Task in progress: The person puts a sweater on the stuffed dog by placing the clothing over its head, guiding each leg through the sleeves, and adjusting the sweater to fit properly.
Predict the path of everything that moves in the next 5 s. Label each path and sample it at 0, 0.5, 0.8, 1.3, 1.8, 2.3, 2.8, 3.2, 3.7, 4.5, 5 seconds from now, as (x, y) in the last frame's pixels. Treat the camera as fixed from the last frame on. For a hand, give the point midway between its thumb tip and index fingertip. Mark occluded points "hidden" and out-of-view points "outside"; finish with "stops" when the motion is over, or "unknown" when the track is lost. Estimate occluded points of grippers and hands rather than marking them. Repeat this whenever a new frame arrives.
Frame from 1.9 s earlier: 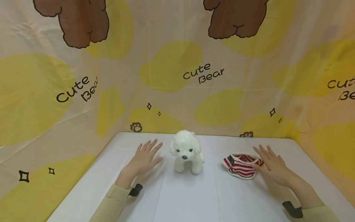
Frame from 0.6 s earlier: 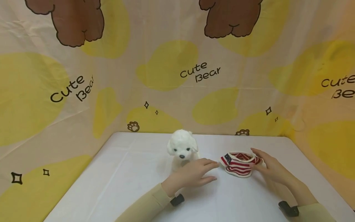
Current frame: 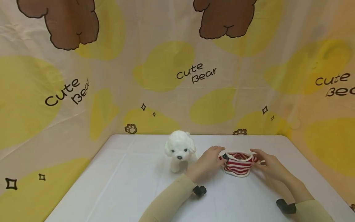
red and white striped sweater: (238, 164) (238, 165) (239, 165) (236, 154) (219, 140) (196, 129) (179, 130) (177, 135) (178, 137) stops
left hand: (224, 155) (225, 158) (223, 157) (221, 145) (203, 130) (178, 119) (162, 121) (161, 128) (162, 132) (162, 137) (153, 136)
right hand: (250, 158) (250, 158) (250, 158) (249, 149) (235, 135) (212, 121) (194, 122) (190, 127) (190, 132) (190, 136) (198, 137)

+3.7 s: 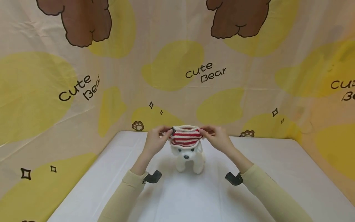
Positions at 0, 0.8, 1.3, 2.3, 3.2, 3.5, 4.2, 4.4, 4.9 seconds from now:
red and white striped sweater: (186, 136) (185, 139) (186, 138) (186, 139) (187, 147) stops
left hand: (170, 131) (169, 135) (161, 134) (173, 147) (169, 156) (169, 157) (171, 155) (173, 153) (169, 135)
right hand: (197, 131) (197, 136) (205, 137) (194, 147) (199, 159) (200, 159) (199, 160) (199, 158) (204, 135)

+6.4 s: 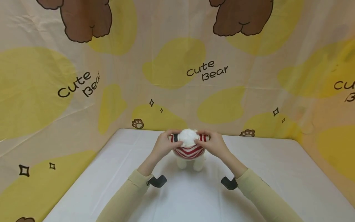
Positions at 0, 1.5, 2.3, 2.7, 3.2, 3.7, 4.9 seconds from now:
red and white striped sweater: (189, 150) (191, 155) (192, 155) (192, 156) (192, 156) (192, 157) (196, 154)
left hand: (180, 137) (181, 143) (189, 140) stops
right hand: (194, 138) (199, 144) (198, 143) (198, 144) (199, 143) (197, 143) (197, 158)

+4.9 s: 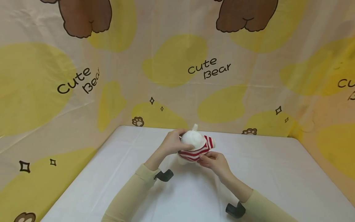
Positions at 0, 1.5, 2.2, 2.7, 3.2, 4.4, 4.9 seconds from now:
red and white striped sweater: (196, 153) (198, 157) (198, 159) (195, 156) (195, 155) (206, 151) (206, 151)
right hand: (198, 157) (200, 168) (199, 167) (196, 156) (194, 160) (213, 151) (208, 144)

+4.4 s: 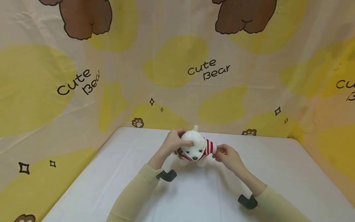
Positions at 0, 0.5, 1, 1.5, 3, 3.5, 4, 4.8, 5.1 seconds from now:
red and white striped sweater: (206, 152) (206, 152) (206, 154) (204, 159) (191, 155) (190, 157) (193, 159) (196, 159) (197, 159)
left hand: (190, 140) (191, 139) (190, 140) (191, 140) (179, 145) (175, 147) (178, 149) stops
right hand: (213, 152) (207, 145) (210, 148) (209, 155) (198, 135) (198, 137) (200, 137) (217, 151) (216, 154)

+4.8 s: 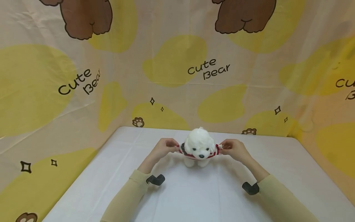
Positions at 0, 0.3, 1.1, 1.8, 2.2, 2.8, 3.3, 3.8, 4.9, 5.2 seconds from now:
white stuffed dog: (199, 149) (199, 149) (199, 149) (199, 148) (201, 147) (209, 149) (206, 147) (202, 147) (208, 152) (209, 155)
red and white striped sweater: (196, 158) (197, 158) (197, 157) (198, 158) (201, 157) (212, 157) (207, 153) (204, 150) (206, 151) (208, 154)
left hand: (177, 148) (178, 150) (179, 138) (192, 139) (194, 136) (198, 137) (190, 132) (190, 132) (188, 142) (189, 148)
right hand: (217, 150) (216, 153) (218, 139) (208, 145) (210, 142) (214, 141) (205, 139) (207, 138) (212, 140) (212, 143)

